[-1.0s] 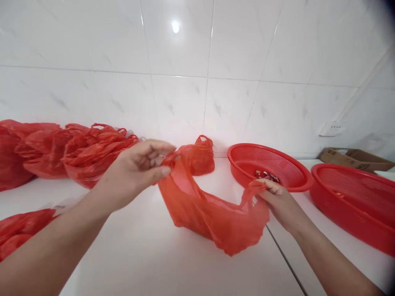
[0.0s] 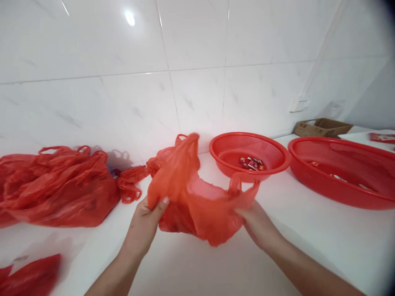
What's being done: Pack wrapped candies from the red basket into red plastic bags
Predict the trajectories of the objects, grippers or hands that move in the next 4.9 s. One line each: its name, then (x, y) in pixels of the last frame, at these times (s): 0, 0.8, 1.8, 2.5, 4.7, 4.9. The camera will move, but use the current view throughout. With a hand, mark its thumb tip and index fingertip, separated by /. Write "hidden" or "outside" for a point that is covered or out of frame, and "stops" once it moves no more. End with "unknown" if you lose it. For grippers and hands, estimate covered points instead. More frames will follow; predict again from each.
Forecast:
red plastic bag: (197, 206) (172, 197) (181, 206) (183, 208) outside outside
left hand: (171, 196)/(172, 189) (155, 185)/(158, 179) (172, 191)/(174, 186) (173, 196)/(173, 199) outside outside
right hand: (226, 198)/(223, 195) (181, 171)/(182, 176) (183, 181)/(179, 186) (185, 190)/(182, 186) (190, 185)/(190, 181) (188, 186)/(188, 183)

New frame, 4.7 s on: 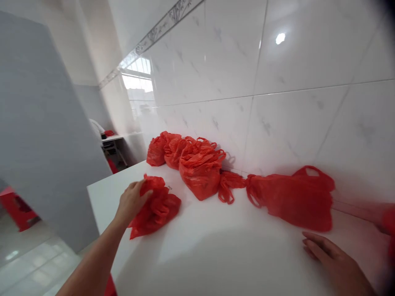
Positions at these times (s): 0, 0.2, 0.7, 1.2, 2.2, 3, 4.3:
red plastic bag: (148, 204) (152, 205) (165, 184) stops
red plastic bag: (256, 190) (256, 190) (256, 190) (256, 190) (257, 184) (261, 258) (290, 248)
red plastic bag: (299, 199) (299, 199) (299, 199) (299, 199) (301, 208) (287, 192) (287, 192)
left hand: (151, 190)/(147, 181) (157, 199)/(151, 191) (218, 214)/(225, 209) (270, 185)/(269, 163) (262, 200)/(264, 190) (250, 268)/(238, 271) (281, 261)/(285, 238)
right hand: (309, 242)/(306, 236) (308, 243)/(305, 236) (310, 242)/(302, 235) (316, 241)/(309, 237) (332, 235)/(325, 222) (282, 216)/(273, 211) (310, 253)/(308, 255)

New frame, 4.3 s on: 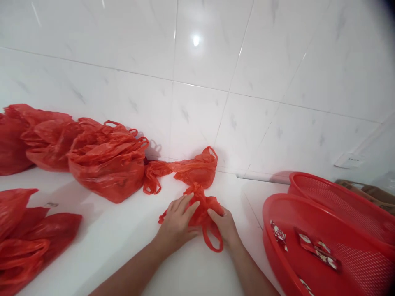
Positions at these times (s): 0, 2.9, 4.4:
red plastic bag: (201, 210) (221, 251) (223, 228)
large red plastic basket: (324, 251) (324, 251) outside
left hand: (194, 225)/(196, 206) (213, 254)/(226, 250) (203, 238)/(218, 234)
right hand: (209, 208)/(209, 210) (235, 234)/(235, 208) outside

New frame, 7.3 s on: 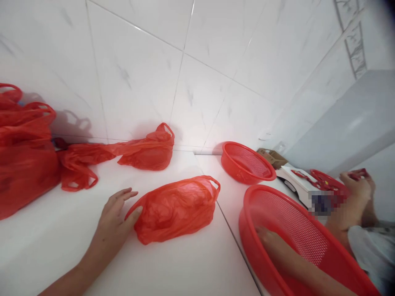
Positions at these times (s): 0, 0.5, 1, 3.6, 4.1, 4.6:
handful of wrapped candies: hidden hidden (258, 196) (183, 200) stops
small bunch of red wrapped candies: hidden hidden hidden (258, 201) (178, 217) (178, 217)

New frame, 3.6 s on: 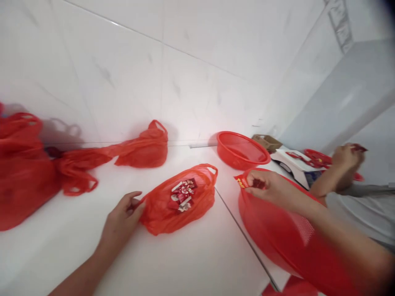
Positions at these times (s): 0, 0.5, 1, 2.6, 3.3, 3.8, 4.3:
red plastic bag: (179, 201) (173, 202) (175, 203) (165, 191) (166, 180) (169, 179) (174, 185)
small bunch of red wrapped candies: (248, 181) (177, 206) (177, 206) hidden hidden hidden hidden
left hand: (145, 202)/(141, 194) (142, 203)/(142, 195) (139, 201)/(135, 191) (147, 191)/(138, 173) (147, 166)/(153, 163) (155, 161)/(162, 162) (160, 156)/(158, 171)
right hand: (249, 187)/(255, 190) (210, 207)/(200, 202) unknown

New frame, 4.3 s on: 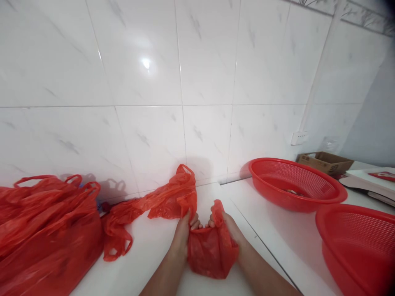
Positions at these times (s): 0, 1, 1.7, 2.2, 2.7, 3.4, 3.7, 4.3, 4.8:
red plastic bag: (210, 249) (209, 259) (210, 254) (211, 266) (212, 270) (210, 271) (210, 268) (212, 265) (219, 261)
left hand: (190, 207)/(190, 227) (187, 213)/(185, 230) (187, 211)/(191, 219) (201, 219)/(199, 235) unknown
right hand: (214, 209)/(215, 221) (208, 236)/(200, 230) (222, 209)/(223, 226) (208, 218)/(208, 229) (203, 227)/(202, 219) (207, 221)/(206, 221) (211, 221)/(206, 224) (215, 224)/(210, 220) (222, 217)/(213, 212)

